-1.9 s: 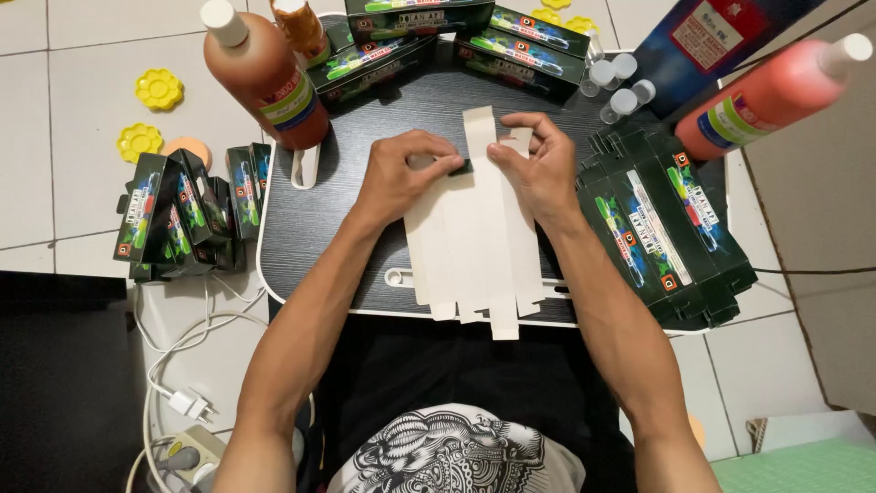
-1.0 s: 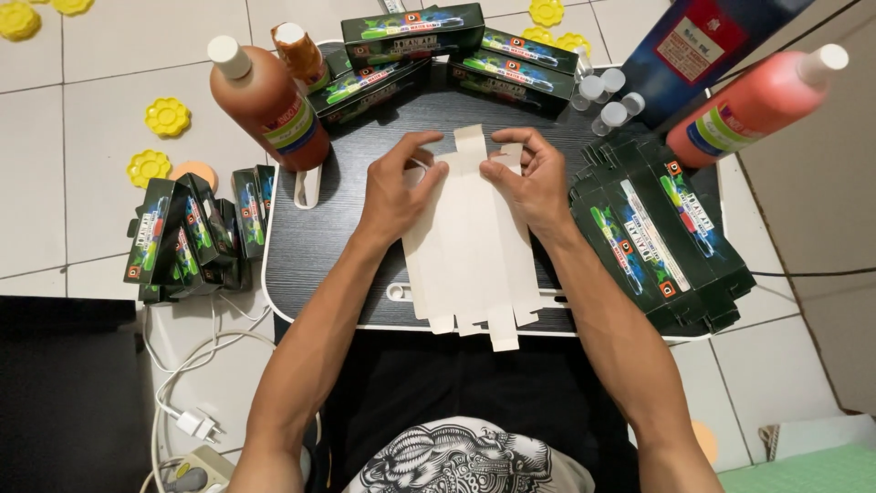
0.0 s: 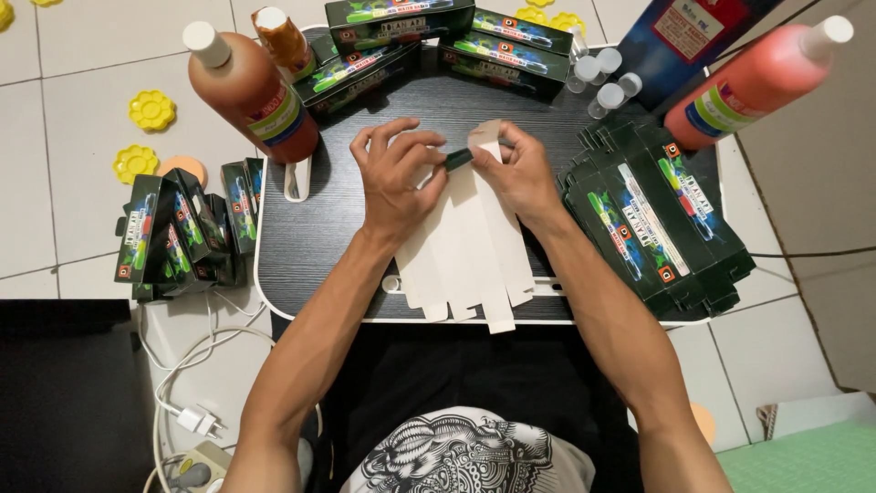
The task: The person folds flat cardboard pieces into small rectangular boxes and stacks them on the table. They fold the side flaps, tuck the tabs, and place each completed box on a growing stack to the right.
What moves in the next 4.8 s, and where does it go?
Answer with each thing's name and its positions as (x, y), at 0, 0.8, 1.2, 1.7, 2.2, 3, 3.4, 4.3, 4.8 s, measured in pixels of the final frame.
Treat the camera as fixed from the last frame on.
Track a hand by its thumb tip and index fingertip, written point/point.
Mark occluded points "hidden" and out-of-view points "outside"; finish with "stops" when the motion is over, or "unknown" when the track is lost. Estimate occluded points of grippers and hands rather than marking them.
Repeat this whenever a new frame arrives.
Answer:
left hand: (444, 158)/(441, 165) (454, 170)/(450, 175) (466, 180)/(457, 160) (448, 152)/(427, 117) (456, 163)/(445, 169) (444, 153)/(434, 111) (462, 165)/(451, 136) (454, 161)/(450, 164) (447, 152)/(437, 127)
right hand: (467, 152)/(473, 136) (482, 143)/(475, 131) (473, 159)/(478, 140) (464, 169)/(469, 126) (466, 167)/(474, 125) (468, 169)/(468, 149) (467, 165)/(472, 154) stops

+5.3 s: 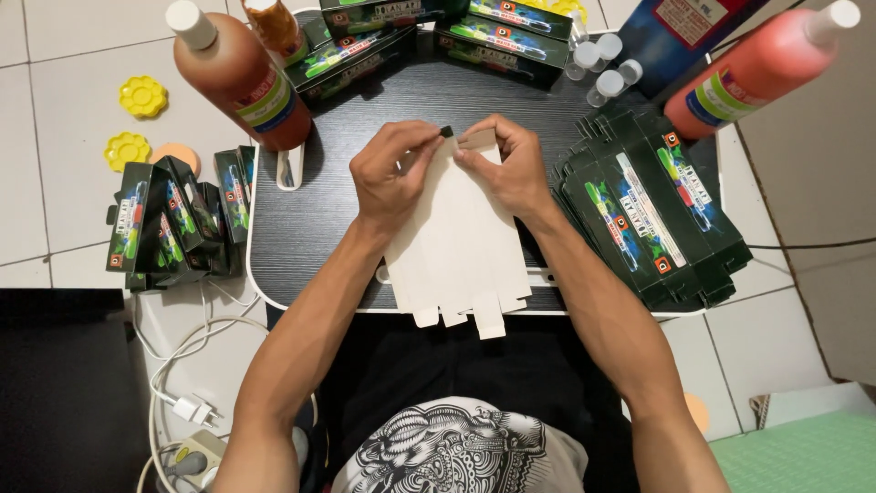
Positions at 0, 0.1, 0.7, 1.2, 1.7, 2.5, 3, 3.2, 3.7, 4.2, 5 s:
cardboard box blank, white inside and dark green outside: (454, 230) (455, 229) (445, 221) (445, 222) (446, 227) (445, 213) (448, 223) (452, 231) (456, 237) (477, 177) (475, 174)
left hand: (441, 137)/(439, 134) (436, 137)/(436, 134) (404, 119)/(412, 103) (451, 141)/(445, 134) (447, 148)/(439, 149) (418, 123)/(403, 108) (439, 139)/(430, 147) (457, 150)/(444, 160) (463, 152)/(457, 148) (412, 117)/(382, 87) (408, 127)/(406, 127)
right hand: (453, 155)/(460, 140) (453, 155)/(461, 140) (462, 151)/(469, 128) (467, 141)/(463, 123) (461, 146)/(464, 148) (453, 164)/(446, 140) (451, 148)/(454, 125) (458, 147)/(458, 144) (455, 144)/(452, 129) (539, 99)/(566, 59) (600, 69)/(492, 98)

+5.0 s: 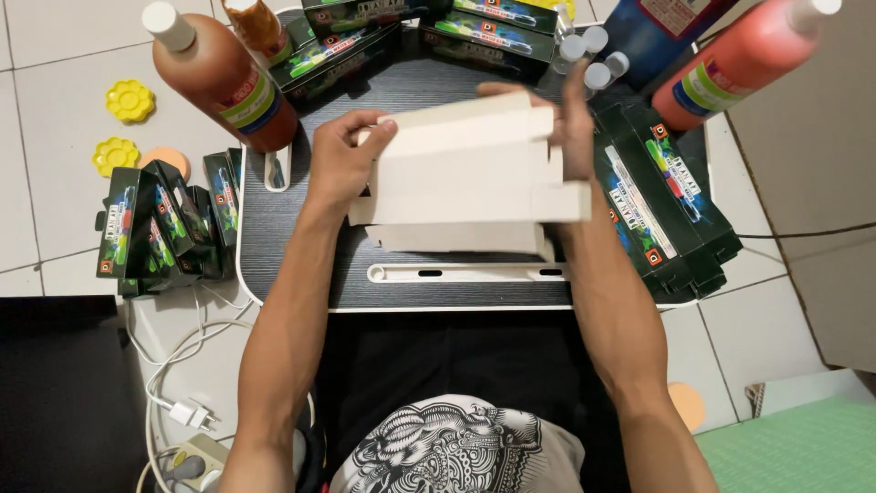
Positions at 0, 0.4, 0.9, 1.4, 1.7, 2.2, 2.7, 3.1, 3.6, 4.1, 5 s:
cardboard box blank, white inside and dark green outside: (463, 170) (444, 204) (446, 200) (450, 227) (450, 223) (450, 227) (445, 235) (449, 233) (454, 222) stops
left hand: (395, 124)/(393, 124) (402, 129)/(363, 105) (389, 137)/(383, 123) (429, 145)/(424, 141) (439, 146)/(428, 132) (437, 142)/(426, 144) (443, 148)/(433, 157) (445, 155)/(423, 109) (456, 162)/(434, 148) (440, 153)/(428, 152) (437, 142)/(423, 134)
right hand: (583, 61)/(478, 93) (480, 159)/(468, 134) (484, 154)/(475, 130) (455, 169)/(451, 151) (453, 159)/(452, 142) (450, 150)/(447, 137) (451, 139)/(457, 154) (460, 133)/(460, 133) (456, 139)/(463, 135) (448, 152)/(467, 154) (453, 152)/(463, 142)

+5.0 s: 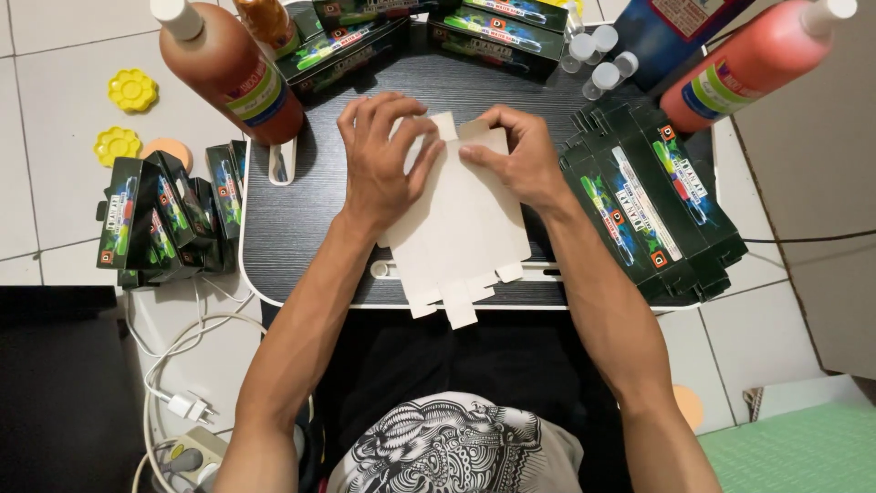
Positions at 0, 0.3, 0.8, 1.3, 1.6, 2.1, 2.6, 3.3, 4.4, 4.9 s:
left hand: (444, 139)/(430, 131) (445, 142)/(433, 146) (445, 143)/(444, 131) (426, 137)/(413, 94) (450, 160)/(435, 143) (429, 145)/(423, 119) (417, 128)/(407, 97) (423, 145)/(421, 146) (424, 163)/(419, 156) (420, 150)/(419, 109)
right hand: (460, 150)/(470, 139) (461, 145)/(468, 133) (458, 141)/(458, 134) (477, 133)/(477, 120) (480, 131)/(481, 117) (475, 136)/(472, 122) (477, 135)/(476, 121) (470, 143)/(468, 129) stops

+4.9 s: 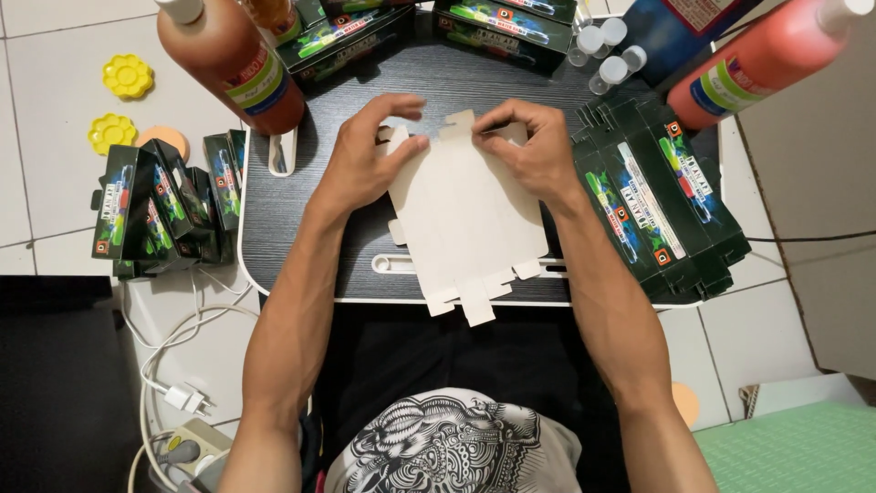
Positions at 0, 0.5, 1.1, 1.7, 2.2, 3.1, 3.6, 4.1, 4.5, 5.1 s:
cardboard box blank, white inside and dark green outside: (465, 214) (462, 208) (460, 210) (462, 214) (461, 198) (462, 191) (465, 189) (460, 185) (465, 162) (466, 157)
left hand: (424, 142)/(424, 100) (431, 122)/(423, 102) (422, 114)/(412, 88) (418, 118)/(414, 107) (415, 123)/(407, 100) (407, 110)/(407, 96) (413, 113)/(406, 131) (410, 117)/(398, 72) (427, 131)/(434, 114) (457, 135)/(429, 71)
right hand: (476, 138)/(473, 125) (476, 132)/(476, 126) (476, 135)/(470, 124) (471, 139)/(466, 126) (481, 123)/(483, 111) (487, 119)/(489, 112) (492, 111)/(496, 104) (487, 116)/(491, 108) (502, 103)/(525, 68) (483, 109)/(498, 64)

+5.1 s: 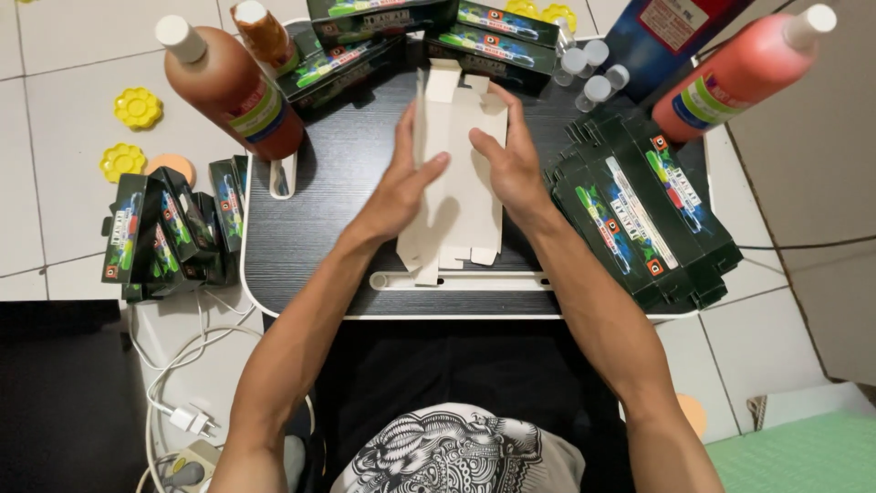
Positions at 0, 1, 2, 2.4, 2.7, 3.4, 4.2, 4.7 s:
cardboard box blank, white inside and dark green outside: (457, 175) (484, 154) (465, 190) (465, 192) (457, 195) stops
left hand: (446, 156)/(420, 96) (504, 143)/(474, 81) (453, 183)/(435, 112) (467, 134)/(447, 90) (452, 131)/(436, 88) (431, 135)/(436, 95) (434, 141)/(422, 95) (441, 142)/(429, 103)
right hand: (472, 130)/(486, 88) (512, 108)/(494, 71) (478, 127)/(490, 104) (471, 128)/(488, 108) (487, 117)/(483, 108) (475, 113)/(475, 100) (477, 116)/(479, 105) (474, 115)/(473, 113)

